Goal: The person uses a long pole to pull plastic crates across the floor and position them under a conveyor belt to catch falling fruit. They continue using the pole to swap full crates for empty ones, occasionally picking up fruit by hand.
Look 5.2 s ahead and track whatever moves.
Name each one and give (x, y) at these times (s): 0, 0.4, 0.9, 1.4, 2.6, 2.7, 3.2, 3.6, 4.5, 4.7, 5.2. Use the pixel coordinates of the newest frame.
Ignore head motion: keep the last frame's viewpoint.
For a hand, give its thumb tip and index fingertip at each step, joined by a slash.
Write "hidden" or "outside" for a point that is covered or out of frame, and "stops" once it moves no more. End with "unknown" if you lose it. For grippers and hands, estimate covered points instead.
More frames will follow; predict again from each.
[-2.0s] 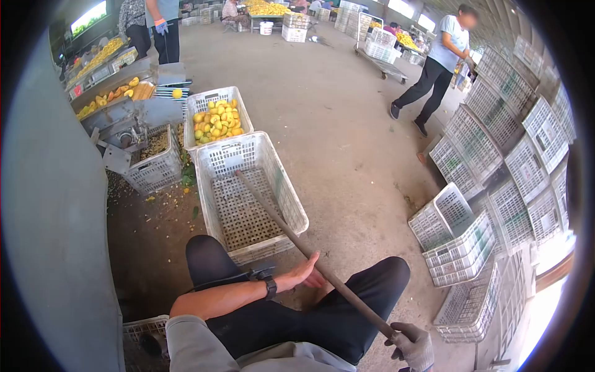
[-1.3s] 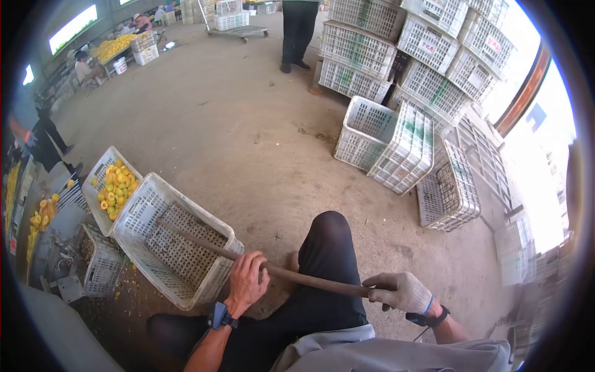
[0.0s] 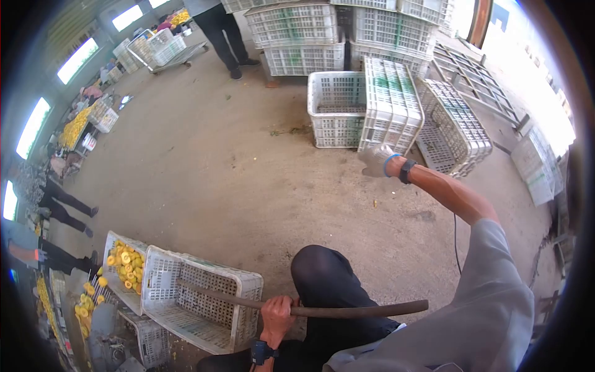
long wooden pole: (302, 311) (258, 295) (249, 295) (243, 295) (283, 306) (274, 325) (277, 335) (267, 356) (263, 347) (259, 345) (257, 324)
white plastic crate: (337, 110) (337, 110) (334, 111) (335, 117) (320, 178) stops
white plastic crate with green stain: (390, 106) (390, 106) (384, 111) (385, 114) (391, 161) stops
left hand: (296, 300)/(288, 305) (292, 286)/(284, 292) (292, 286)/(284, 291) (290, 286)/(281, 291) (287, 310)/(282, 304) (287, 310)/(282, 305) (280, 321)/(276, 312) (250, 345)/(233, 334) (263, 336)/(270, 326) (263, 333)/(275, 327) (260, 332)/(272, 326)
right hand: (365, 170)/(364, 158) (367, 123)/(360, 116) (373, 109)/(371, 103) (379, 121)/(378, 115) (376, 332)/(372, 310) (389, 346)/(380, 322) (385, 354)/(375, 337) (386, 363)/(378, 350) outside/(366, 364) outside/(360, 366) (405, 337)/(397, 326)

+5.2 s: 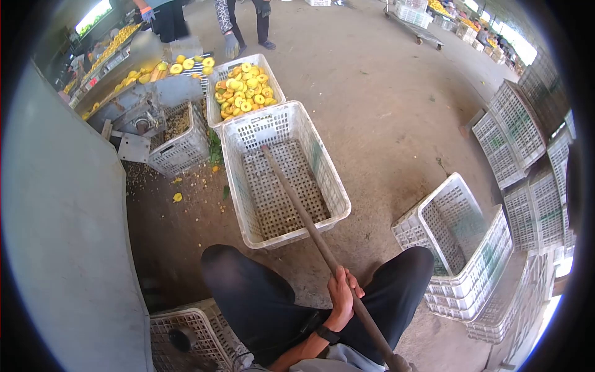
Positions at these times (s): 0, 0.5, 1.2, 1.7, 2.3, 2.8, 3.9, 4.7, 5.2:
long wooden pole: (327, 255) (320, 218) (267, 115) (330, 161) (436, 252) (470, 183) (461, 161) (448, 153) (424, 141)
white plastic crate: (284, 175) (267, 153) (240, 99) (249, 91) stops
white plastic crate: (439, 225) (439, 225) (439, 225) (439, 225) (439, 225) (439, 225) (439, 219) (314, 182) (297, 175)
left hand: (339, 266)/(350, 271) (328, 217)/(340, 219) (303, 174)/(297, 168) (326, 190)/(323, 184) (399, 204)/(405, 212) (418, 260)/(422, 244) (423, 246)/(422, 238) (327, 220)/(319, 203) (315, 231)/(306, 228)
right hand: outside/(389, 361) (390, 323)/(397, 300) (308, 144)/(306, 131) (379, 220)/(379, 199) (442, 335)/(442, 315) (469, 229)/(473, 222) (456, 203)/(459, 198) (457, 193)/(456, 188) (443, 187)/(445, 179)

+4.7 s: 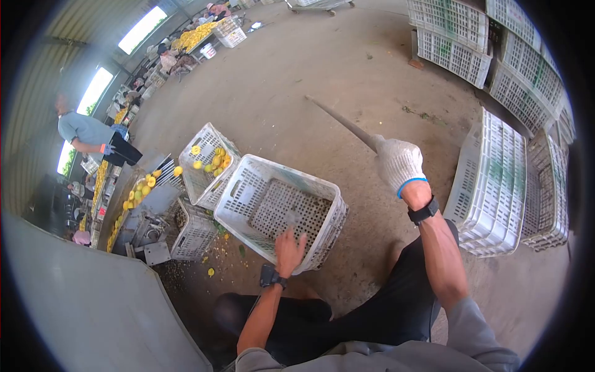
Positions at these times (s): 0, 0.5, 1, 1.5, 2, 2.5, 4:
long wooden pole: (348, 124) (321, 131) (322, 131) (312, 130) (314, 134) (314, 135) (308, 140)
white plastic crate: (281, 212) (267, 213) (259, 216) stops
left hand: (302, 237)/(291, 227) (303, 249)/(295, 251) (292, 255)/(278, 245) (318, 203)/(314, 192) (328, 194)/(321, 179) (334, 197)/(322, 177) (336, 198)/(319, 178)
right hand: (384, 152)/(382, 148) (366, 156)/(365, 148) (363, 158)/(361, 151) (349, 171)/(348, 163) (332, 184)/(335, 173) (331, 187)/(334, 178) (336, 191)/(336, 179)

